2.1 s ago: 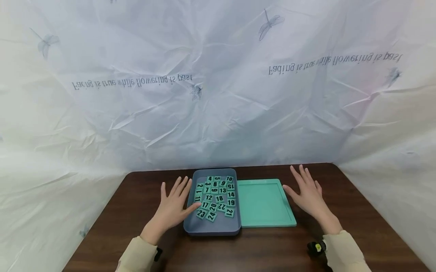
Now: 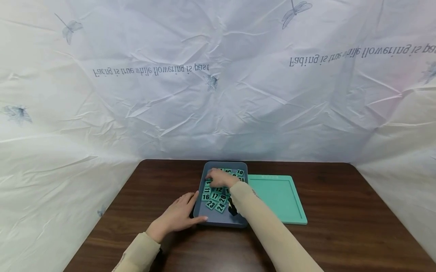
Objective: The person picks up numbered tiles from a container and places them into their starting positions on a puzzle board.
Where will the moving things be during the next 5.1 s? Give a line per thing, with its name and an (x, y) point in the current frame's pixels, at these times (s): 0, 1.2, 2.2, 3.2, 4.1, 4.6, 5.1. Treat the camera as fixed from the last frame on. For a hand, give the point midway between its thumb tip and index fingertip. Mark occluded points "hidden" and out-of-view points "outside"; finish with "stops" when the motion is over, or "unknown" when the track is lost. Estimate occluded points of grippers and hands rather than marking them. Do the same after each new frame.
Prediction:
green number 1 tile: (208, 184) (209, 186) (209, 188) (240, 155) (259, 175) (256, 180) (254, 181)
right hand: (208, 184) (208, 187) (209, 189) (242, 155) (263, 176) (259, 181) (257, 174)

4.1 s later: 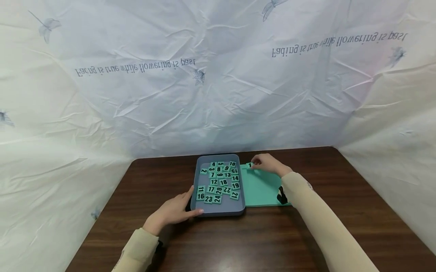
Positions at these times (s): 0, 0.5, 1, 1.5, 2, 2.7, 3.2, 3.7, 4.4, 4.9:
green number 2 tile: (204, 171) (204, 171) (204, 171) (204, 171) (204, 171) (202, 172) (203, 172) (218, 155) (260, 158) (259, 173)
right hand: (253, 166) (250, 171) (248, 165) (222, 153) (203, 167) (202, 175) (202, 174) (218, 156) (262, 158) (261, 174)

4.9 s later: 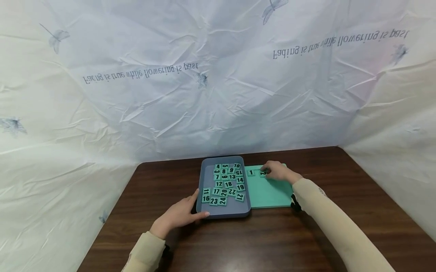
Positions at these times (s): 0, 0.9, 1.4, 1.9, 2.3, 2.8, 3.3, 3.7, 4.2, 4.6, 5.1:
right hand: (265, 174) (261, 176) (260, 174) (259, 174) (253, 163) (228, 155) (218, 170) (215, 174) (213, 171) (209, 177) (209, 175)

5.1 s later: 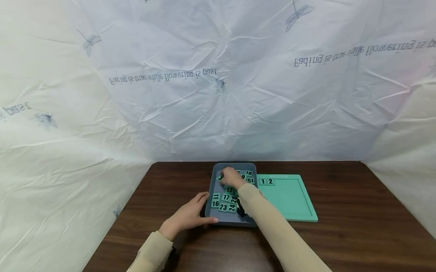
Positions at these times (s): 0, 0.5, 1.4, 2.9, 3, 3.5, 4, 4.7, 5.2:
green number 3 tile: (221, 178) (222, 175) (260, 156) (281, 181) stops
right hand: (220, 180) (222, 176) (261, 156) (283, 182) (283, 182) (279, 182) (279, 180) (260, 158) (238, 161)

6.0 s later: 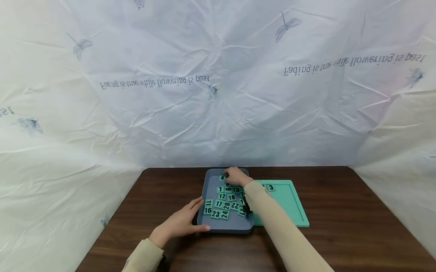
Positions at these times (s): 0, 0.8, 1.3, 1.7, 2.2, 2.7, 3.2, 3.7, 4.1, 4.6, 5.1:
green number 4 tile: (222, 178) (219, 180) (217, 182) (216, 184) (215, 182) (221, 174) (242, 166) (267, 164) (277, 174) (281, 184) (280, 186)
right hand: (224, 179) (219, 183) (216, 186) (215, 188) (215, 185) (222, 175) (243, 167) (268, 165) (279, 175) (283, 186) (282, 189)

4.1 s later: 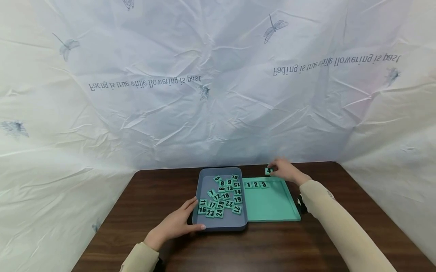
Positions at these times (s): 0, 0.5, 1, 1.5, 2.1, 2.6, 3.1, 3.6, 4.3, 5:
green number 4 tile: (268, 171) (273, 181) (272, 183) stops
right hand: (271, 172) (275, 183) (273, 185) (270, 186) (268, 186) (261, 171) (238, 159) (221, 168) (218, 179) (211, 186)

